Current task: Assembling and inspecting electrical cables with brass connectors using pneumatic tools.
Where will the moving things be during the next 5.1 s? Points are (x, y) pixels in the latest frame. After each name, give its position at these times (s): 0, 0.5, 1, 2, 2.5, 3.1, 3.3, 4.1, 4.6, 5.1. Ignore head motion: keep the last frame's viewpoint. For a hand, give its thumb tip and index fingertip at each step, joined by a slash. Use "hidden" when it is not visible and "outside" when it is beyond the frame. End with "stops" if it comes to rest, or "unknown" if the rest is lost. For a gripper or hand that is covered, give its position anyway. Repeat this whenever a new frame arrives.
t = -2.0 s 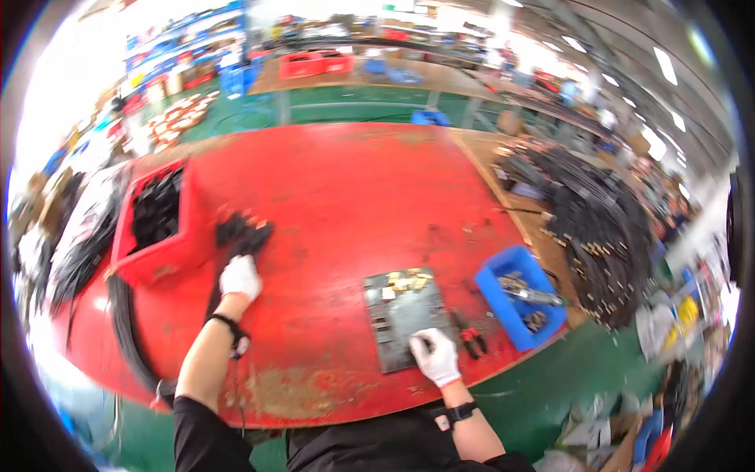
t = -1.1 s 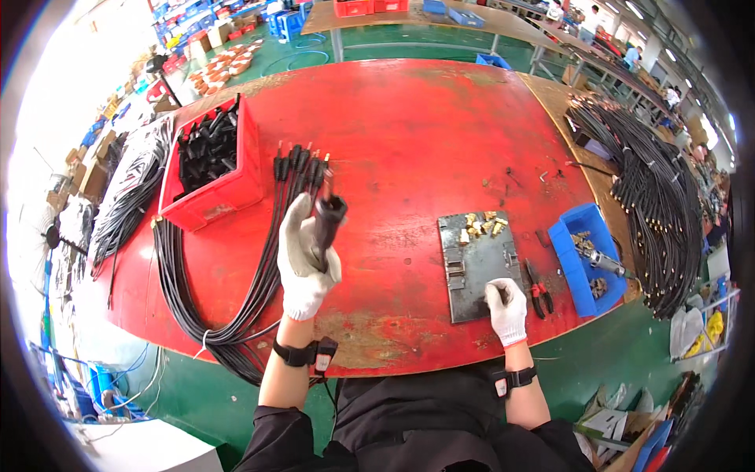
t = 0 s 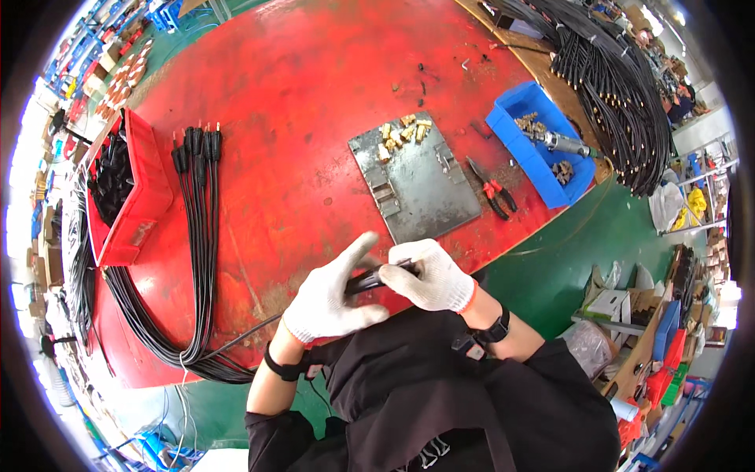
black cable with plug sleeve: (354, 286) (366, 284) (375, 281) (372, 285) (318, 286) (308, 283) (312, 283) (316, 288) (313, 284) (290, 274)
brass connector: hidden hidden hidden hidden (389, 154) (405, 169) (424, 210) (421, 242) (412, 237) (381, 194)
left hand: (388, 316)/(371, 239) (395, 271)/(395, 264) (390, 268)/(390, 264) (397, 271)/(389, 272) (407, 253)/(404, 210) (388, 239)/(384, 212) (389, 241)/(388, 221) (405, 257)/(405, 245) (401, 247)/(400, 234) (368, 203)/(363, 202)
right hand: (379, 274)/(396, 284) (417, 242)/(431, 254) (424, 243)/(446, 253) (413, 246)/(407, 255) (395, 165)/(398, 163) (408, 180)/(402, 165) (427, 215)/(417, 196) (431, 246)/(428, 231) (425, 239)/(420, 231) (392, 197)/(387, 185)

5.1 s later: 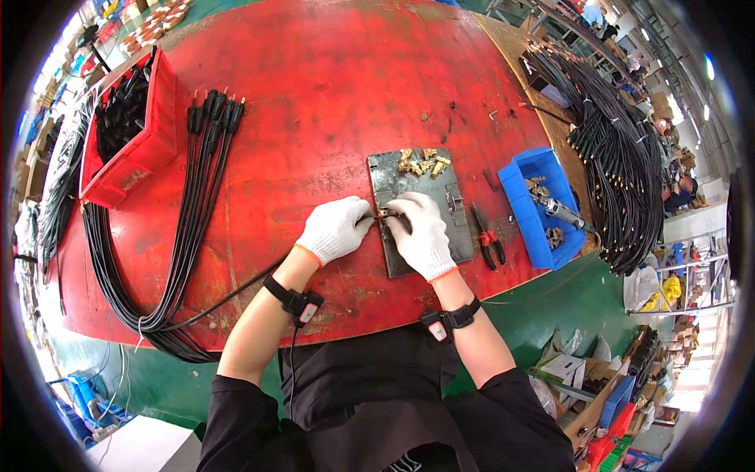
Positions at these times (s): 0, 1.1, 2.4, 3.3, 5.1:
black cable with plug sleeve: (274, 267) (280, 256) (275, 259) (294, 260) (350, 292)
brass connector: (385, 214) (388, 212) (391, 213) (412, 227) (432, 290)
pneumatic screwdriver with hose: (562, 212) (564, 172) (427, 151) (559, 207) (550, 204)
left hand: (369, 219)/(364, 216) (369, 217)/(366, 213) (373, 217)/(373, 211) (390, 236)/(389, 225) (357, 299)/(358, 273)
right hand: (394, 219)/(393, 207) (579, 150)/(590, 128) (391, 153)/(412, 138) (570, 194)/(569, 193) (441, 297)/(435, 278)

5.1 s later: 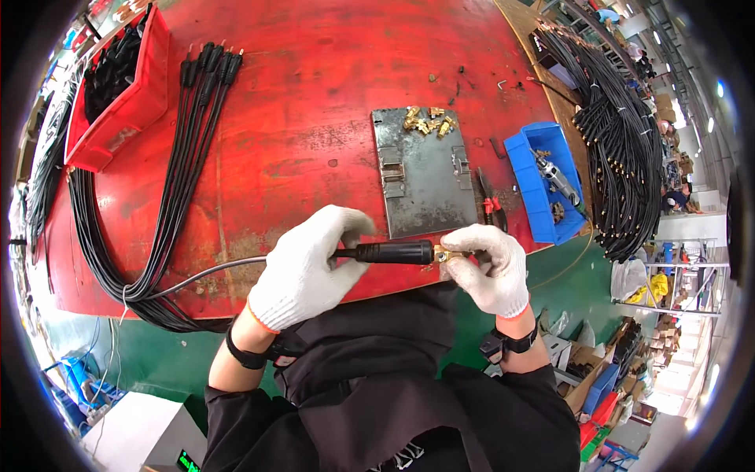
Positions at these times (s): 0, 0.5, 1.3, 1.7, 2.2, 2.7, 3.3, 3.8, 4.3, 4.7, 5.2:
black cable with plug sleeve: (354, 253) (358, 262) (379, 268) (313, 278) (364, 260) (287, 272) (279, 280) (276, 282) (212, 295) (171, 308) hidden
brass connector: (444, 254) (430, 267) (436, 266) (444, 273) hidden hidden hidden hidden hidden hidden hidden
left hand: (361, 260)/(364, 232) (384, 280)/(378, 265) (401, 286)/(412, 251) (417, 293)/(420, 258) (360, 277)/(355, 257) (333, 335)/(322, 311) (318, 256)/(334, 251) (345, 268)/(331, 243) (234, 314)/(267, 317) (198, 343)/(188, 336) (193, 209)/(191, 188)
right hand: (451, 263)/(447, 242) (442, 293)/(427, 280) (436, 281)/(440, 258) (444, 283)/(447, 263) (429, 255)/(427, 237) (311, 272)/(322, 277) (302, 278)/(306, 275) (305, 281)/(312, 272) (297, 294)/(306, 282) (294, 274)/(302, 268) (294, 275)/(304, 269)

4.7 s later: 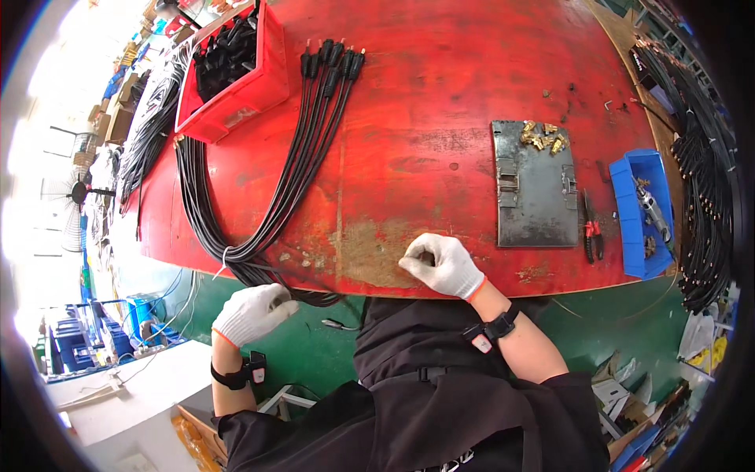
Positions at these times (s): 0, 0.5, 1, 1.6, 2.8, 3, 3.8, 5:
black cable with plug sleeve: hidden (319, 128) (353, 79) (475, 243) (475, 264) (471, 267) (416, 243) (409, 238)
brass connector: hidden hidden hidden hidden hidden hidden (559, 149) (519, 229)
left hand: (293, 309)/(284, 301) (312, 190)/(312, 171) (341, 109)/(337, 91) (510, 287)/(503, 225) (495, 257)/(491, 255) (497, 268)/(497, 263) (508, 263)/(516, 236) (501, 233)/(508, 221)
right hand: (403, 264)/(412, 260) (403, 265)/(413, 261) (448, 278)/(455, 273) (494, 277)/(505, 271) (538, 254)/(529, 269) (539, 248)/(507, 268) (560, 155)/(562, 151) (535, 218)/(519, 214)

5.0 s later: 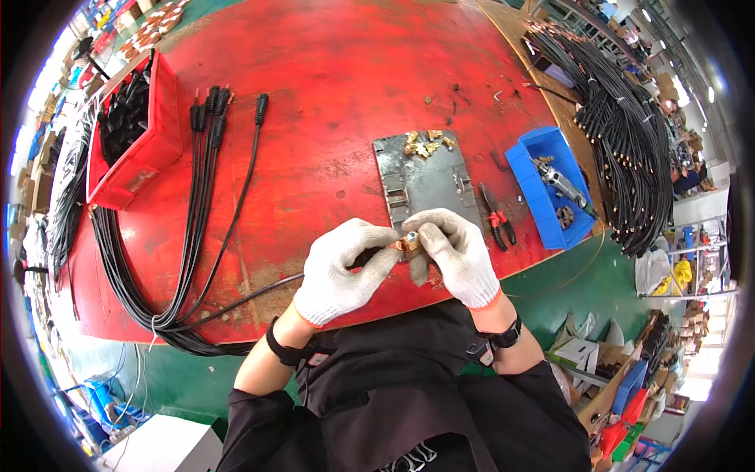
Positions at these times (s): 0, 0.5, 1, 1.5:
black cable with plug sleeve: (301, 276) (300, 272) (287, 268) (281, 247)
brass connector: (409, 242) (412, 242) (400, 203) hidden
left hand: (390, 251)/(394, 238) (394, 250)/(398, 239) (378, 209)/(377, 202) (377, 203)/(372, 200)
right hand: (423, 228)/(406, 227) (425, 236)/(412, 231) (404, 211)/(400, 199) (390, 203)/(387, 193)

